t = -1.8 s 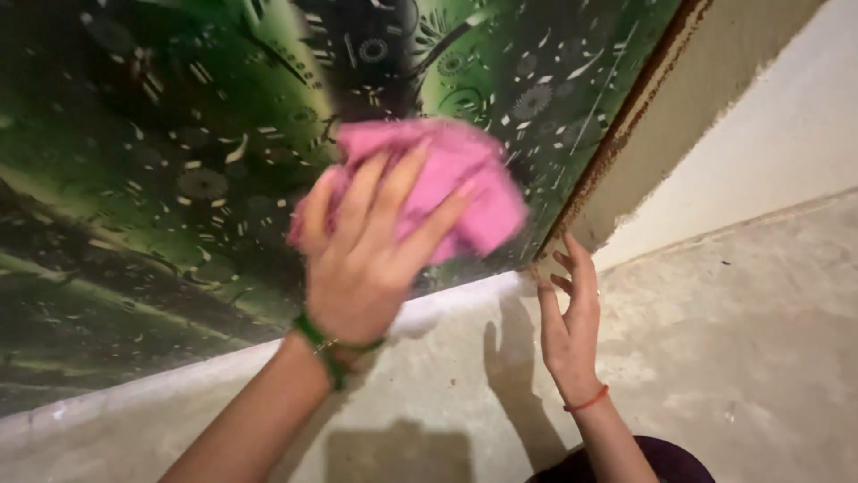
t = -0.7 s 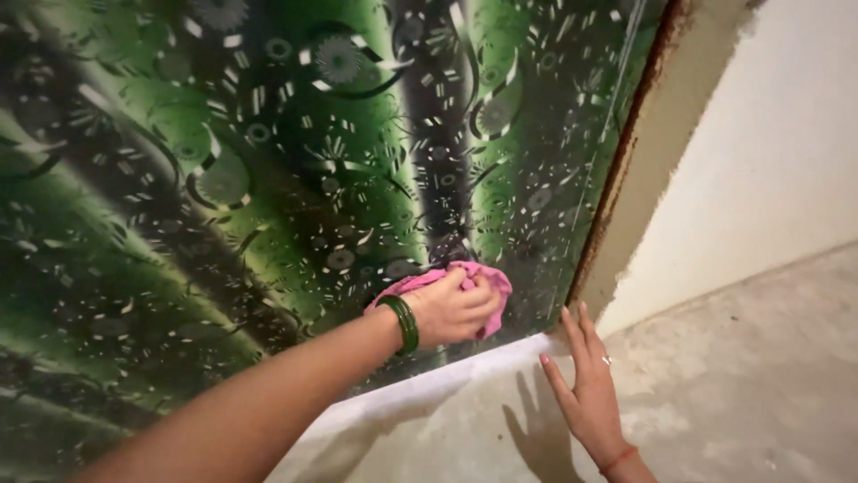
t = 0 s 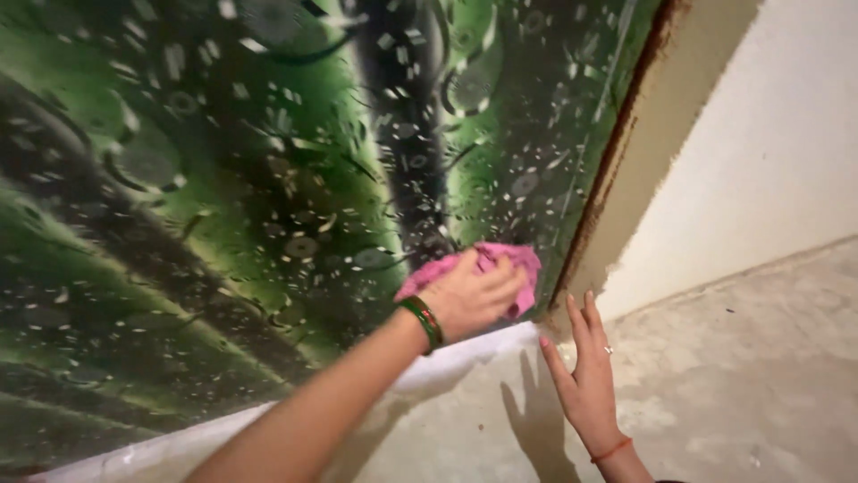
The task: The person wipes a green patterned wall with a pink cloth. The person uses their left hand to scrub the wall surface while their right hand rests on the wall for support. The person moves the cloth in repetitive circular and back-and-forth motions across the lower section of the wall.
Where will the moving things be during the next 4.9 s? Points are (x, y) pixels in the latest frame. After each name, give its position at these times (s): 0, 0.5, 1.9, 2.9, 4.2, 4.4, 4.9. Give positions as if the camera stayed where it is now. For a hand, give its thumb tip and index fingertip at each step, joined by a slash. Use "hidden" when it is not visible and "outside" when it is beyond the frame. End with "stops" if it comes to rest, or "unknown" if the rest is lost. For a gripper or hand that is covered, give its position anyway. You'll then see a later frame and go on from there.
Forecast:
pink cloth: (476, 279) (548, 216) (330, 369) (372, 259) (452, 304) (543, 213) (426, 335)
left hand: (498, 306)/(515, 280) (575, 261)/(595, 234) (338, 395)/(358, 377) (390, 298)/(394, 284) (468, 332)/(474, 314) (564, 253)/(585, 222) (455, 368)/(466, 342)
right hand: (543, 341)/(570, 296) (557, 338)/(584, 293) (542, 342)/(555, 301) (544, 343)/(552, 312) (568, 331)/(575, 304) (577, 329)/(580, 306) (579, 326)/(580, 304)

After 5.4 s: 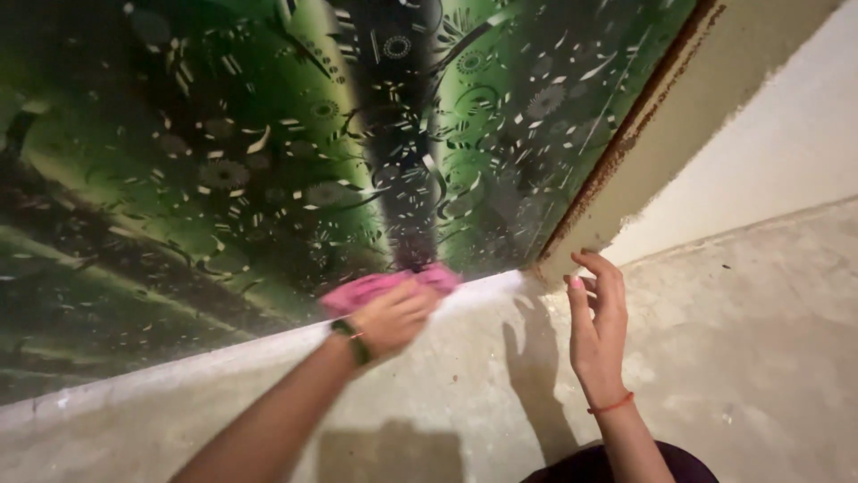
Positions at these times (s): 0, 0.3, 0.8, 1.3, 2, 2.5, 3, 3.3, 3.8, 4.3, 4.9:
pink cloth: (390, 290) (236, 334) (456, 272) (292, 320) (285, 326) (310, 314) (206, 265) (236, 350) (341, 260) (282, 171) (448, 308)
left hand: (409, 329)/(424, 308) (271, 365)/(296, 340) (475, 304)/(485, 288) (328, 352)/(339, 340) (312, 348)/(333, 326) (316, 340)/(340, 322) (237, 297)/(230, 275) (262, 362)/(277, 338) (361, 300)/(366, 267) (317, 221)/(355, 198) (433, 325)/(433, 273)
right hand: (573, 281)/(576, 259) (558, 277)/(558, 255) (557, 282)/(559, 261) (543, 283)/(541, 262) (538, 284)/(537, 266) (532, 293)/(528, 271) (506, 297)/(502, 280) (503, 301)/(502, 284) (504, 303)/(494, 289) (516, 291)/(504, 273) (436, 369)/(471, 285)

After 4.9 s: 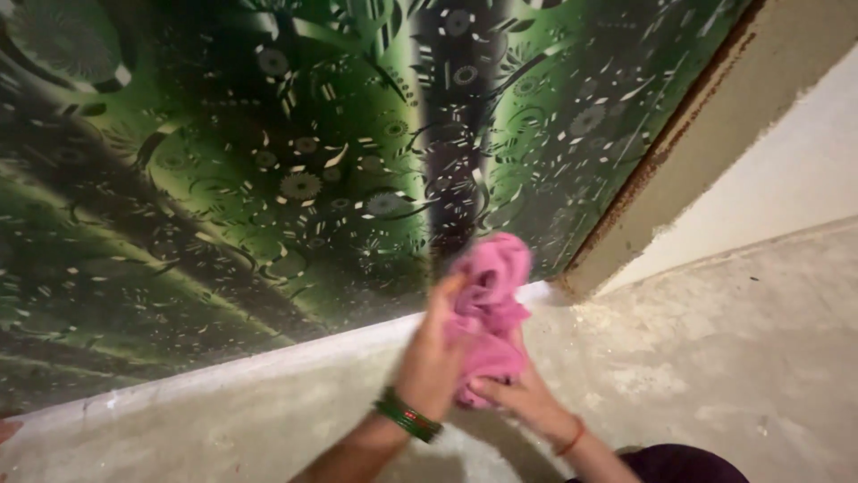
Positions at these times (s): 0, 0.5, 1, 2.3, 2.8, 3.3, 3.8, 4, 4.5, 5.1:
pink cloth: (487, 319) (588, 226) (548, 247) (495, 271) (541, 296) (553, 269) (473, 345) (459, 333) (398, 321) (626, 240)
left hand: (474, 335)/(474, 285) (387, 329)/(390, 267) (390, 331)/(388, 267) (400, 349)/(398, 281) (419, 358)/(418, 286) (420, 364)/(423, 291) (512, 410)/(477, 300) (476, 354)/(484, 306) (416, 348)/(433, 327) (390, 318)/(383, 249)
right hand: (475, 378)/(508, 298) (552, 269)/(595, 223) (512, 285)/(551, 243) (493, 317)/(518, 259) (537, 295)/(569, 263) (530, 287)/(581, 247) (479, 334)/(463, 305) (483, 336)/(478, 283) (495, 320)/(506, 268) (564, 275)/(622, 241)

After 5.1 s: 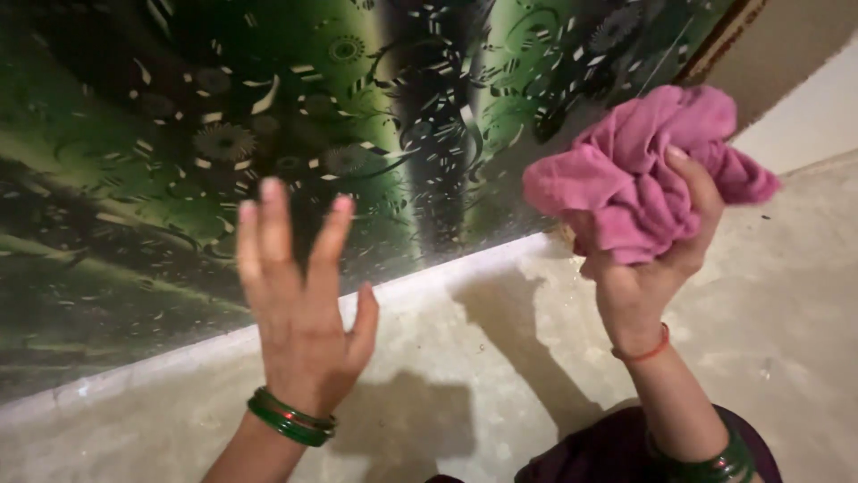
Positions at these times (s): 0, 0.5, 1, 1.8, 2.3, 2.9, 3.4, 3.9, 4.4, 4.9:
pink cloth: (643, 172) (517, 233) (491, 263) (592, 182) (597, 178) (600, 174) (590, 185) (545, 229) (543, 229) (542, 202)
left hand: (360, 283)/(339, 202) (355, 288)/(331, 206) (356, 294)/(329, 212) (370, 297)/(338, 211) (375, 298)/(336, 212) (369, 298)/(336, 217) (376, 301)/(336, 217) (373, 304)/(335, 221) (374, 306)/(335, 223) (376, 308)/(344, 225)
right hand: (566, 219)/(638, 173) (506, 255)/(530, 209) (490, 275)/(498, 232) (559, 223)/(612, 178) (576, 210)/(616, 163) (576, 210)/(630, 156) (567, 213)/(622, 159) (546, 244)/(578, 189) (549, 242)/(590, 184) (532, 225)/(563, 180)

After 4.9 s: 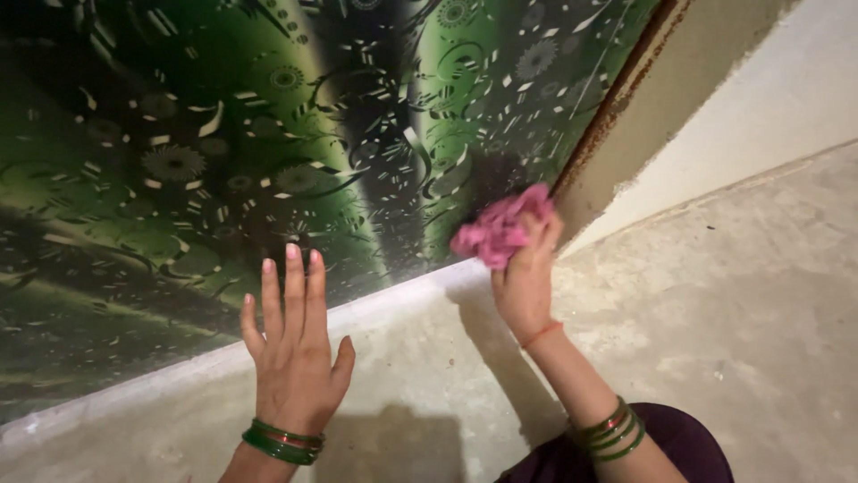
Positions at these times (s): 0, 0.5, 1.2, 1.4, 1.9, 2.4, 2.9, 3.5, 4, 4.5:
pink cloth: (503, 227) (470, 289) (552, 63) (484, 209) (592, 104) (570, 1) (517, 104) (515, 125) (445, 251) (436, 174)
left hand: (346, 337)/(311, 257) (479, 343)/(486, 273) (478, 161)/(565, 146) (477, 257)/(502, 245) (583, 164)/(638, 124) (548, 87)/(623, 14) (546, 188)/(578, 136) (544, 180)/(607, 141) (485, 287)/(515, 266) (463, 213)/(514, 179)
right hand: (495, 249)/(519, 206) (467, 311)/(471, 227) (528, 264)/(565, 203) (544, 257)/(574, 208) (573, 257)/(628, 208) (569, 258)/(633, 207) (583, 259)/(646, 211) (573, 260)/(628, 210) (571, 259)/(620, 211) (560, 257)/(590, 209)

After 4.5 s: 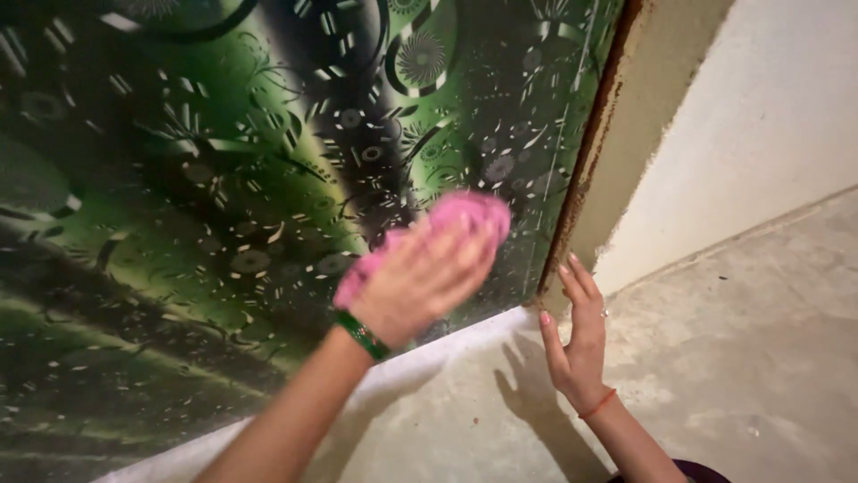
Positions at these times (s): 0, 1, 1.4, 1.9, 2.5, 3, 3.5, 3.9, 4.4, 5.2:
pink cloth: (429, 248) (489, 164) (435, 314) (352, 273) (265, 280) (253, 335) (374, 354) (483, 246) (290, 329) (157, 322)
left hand: (454, 278)/(491, 248) (511, 209)/(547, 163) (465, 345)/(488, 324) (379, 312)/(404, 286) (317, 307)/(319, 298) (281, 365)/(288, 345) (400, 387)/(419, 358) (522, 278)/(529, 253) (318, 368)/(338, 343) (237, 341)/(215, 345)
right hand: (546, 311)/(563, 268) (563, 303)/(590, 260) (577, 304)/(611, 263) (545, 313)/(563, 271) (520, 313)/(531, 272) (525, 303)/(538, 265) (550, 307)/(560, 271) (573, 322)/(574, 282) (549, 312)/(551, 286) (510, 320)/(510, 300)

